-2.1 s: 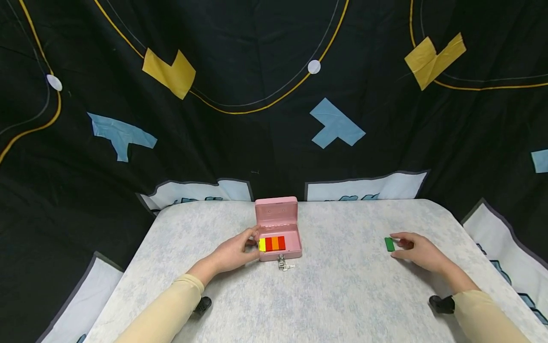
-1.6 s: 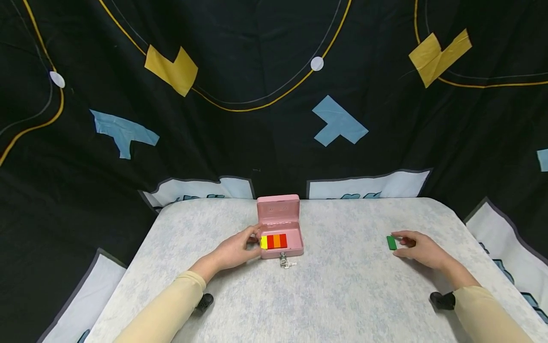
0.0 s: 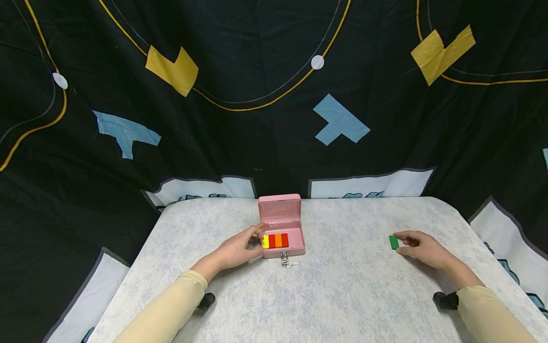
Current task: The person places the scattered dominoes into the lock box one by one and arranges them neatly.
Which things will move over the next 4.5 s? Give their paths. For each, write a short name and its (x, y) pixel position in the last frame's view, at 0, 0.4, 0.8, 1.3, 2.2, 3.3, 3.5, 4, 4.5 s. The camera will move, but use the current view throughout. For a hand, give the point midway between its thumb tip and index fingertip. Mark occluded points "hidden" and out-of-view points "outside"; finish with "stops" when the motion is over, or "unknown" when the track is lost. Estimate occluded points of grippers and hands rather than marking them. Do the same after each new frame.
green domino: (394, 242) (394, 242) (394, 242) (394, 243) (383, 235) (360, 233) (358, 233) (351, 234) (344, 235)
right hand: (386, 241) (386, 241) (386, 241) (386, 243) (376, 234) (354, 233) (351, 233) (345, 234) (338, 235)

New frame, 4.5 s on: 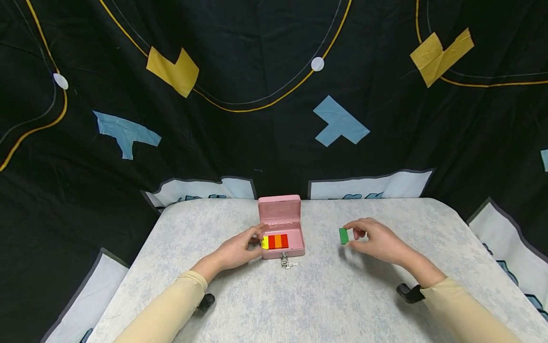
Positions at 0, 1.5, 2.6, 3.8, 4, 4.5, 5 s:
green domino: (343, 235) (316, 237) (306, 234) (294, 234) stops
right hand: (338, 236) (313, 236) (302, 234) (289, 234) (288, 235) stops

